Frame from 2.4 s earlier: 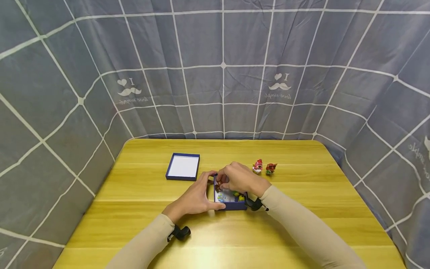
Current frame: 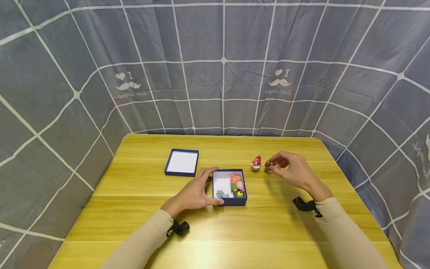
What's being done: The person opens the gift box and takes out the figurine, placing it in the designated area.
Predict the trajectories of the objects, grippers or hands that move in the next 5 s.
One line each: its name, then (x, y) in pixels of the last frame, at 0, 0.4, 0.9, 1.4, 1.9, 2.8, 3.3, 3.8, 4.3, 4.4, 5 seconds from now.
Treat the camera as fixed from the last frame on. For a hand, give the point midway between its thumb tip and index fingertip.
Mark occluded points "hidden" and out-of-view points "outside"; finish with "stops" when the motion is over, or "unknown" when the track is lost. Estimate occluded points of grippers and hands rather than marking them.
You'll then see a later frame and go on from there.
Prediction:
small brown deer figurine: (271, 167) (281, 165) stops
right hand: (269, 166) (280, 165) (281, 166) (280, 168) (281, 166) (272, 162) (253, 171) (240, 180) (235, 185) stops

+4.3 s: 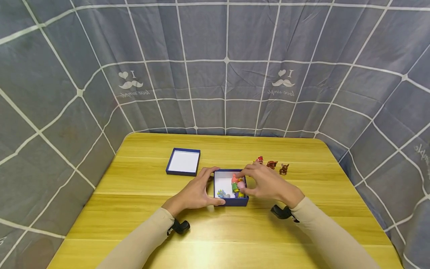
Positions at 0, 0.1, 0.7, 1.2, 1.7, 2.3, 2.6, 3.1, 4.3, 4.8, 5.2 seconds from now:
small round pink figurine: (241, 185) (241, 185) (241, 185) (241, 183) (242, 180) (244, 178) (247, 178) (252, 178) (259, 185) stops
right hand: (236, 185) (236, 186) (236, 188) (235, 185) (236, 181) (239, 179) (242, 179) (247, 180) (254, 186) stops

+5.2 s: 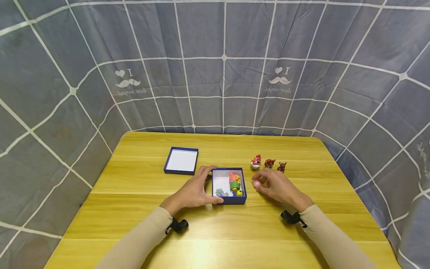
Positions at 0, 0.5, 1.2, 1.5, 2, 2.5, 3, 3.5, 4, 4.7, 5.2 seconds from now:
right hand: (252, 184) (247, 178) (233, 182) (231, 184) (224, 186) (222, 186) (223, 188) (222, 186) (223, 189) (225, 182) (225, 179)

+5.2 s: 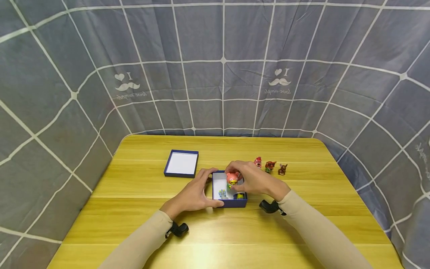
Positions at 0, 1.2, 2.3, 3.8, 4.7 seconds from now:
coral and green figurine: (232, 179) (240, 176) (255, 175) (271, 179) (273, 183)
right hand: (226, 181) (235, 177) (250, 175) (266, 180) (267, 184)

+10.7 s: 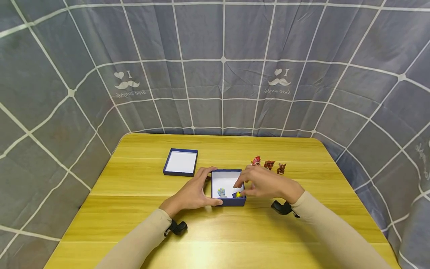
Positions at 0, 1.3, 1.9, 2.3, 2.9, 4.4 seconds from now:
yellow and navy figurine: (237, 195) (233, 194) (231, 186) (233, 183) (237, 181) (274, 170)
right hand: (236, 192) (227, 192) (227, 186) (230, 184) (236, 179) (273, 167)

